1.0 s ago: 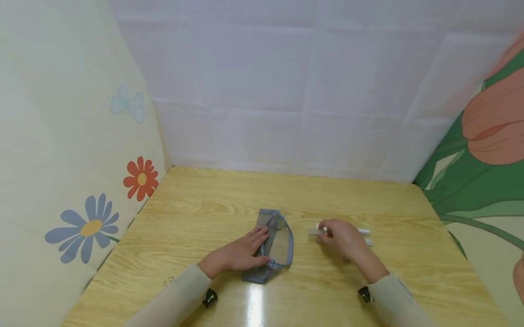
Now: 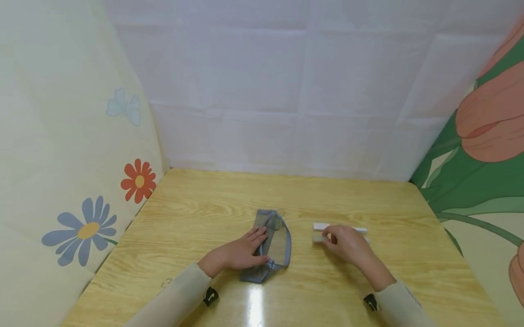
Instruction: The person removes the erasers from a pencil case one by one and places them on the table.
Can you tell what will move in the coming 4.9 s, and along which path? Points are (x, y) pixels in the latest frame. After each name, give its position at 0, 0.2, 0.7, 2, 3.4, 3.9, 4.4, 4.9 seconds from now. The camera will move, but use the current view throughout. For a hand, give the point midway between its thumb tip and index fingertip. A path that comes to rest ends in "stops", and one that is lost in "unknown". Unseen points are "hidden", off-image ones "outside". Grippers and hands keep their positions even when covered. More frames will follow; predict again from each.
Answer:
right hand: (315, 240) (314, 242) (315, 239) (317, 236) (297, 232) (282, 227) (274, 223) (276, 222)

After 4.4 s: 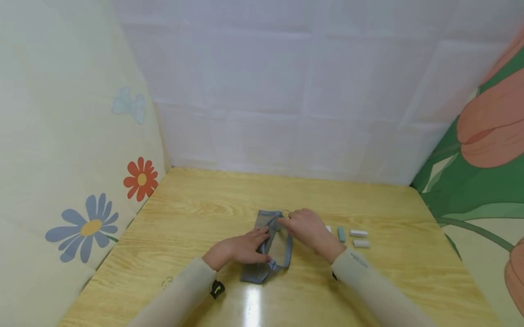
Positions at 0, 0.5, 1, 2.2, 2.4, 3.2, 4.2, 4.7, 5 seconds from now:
blue eraser: hidden hidden hidden hidden hidden (298, 229) (324, 229) (336, 233) (341, 236)
right hand: (275, 224) (277, 223) (276, 220) (277, 223) (279, 227) (292, 230) (319, 231) (331, 234) (337, 237)

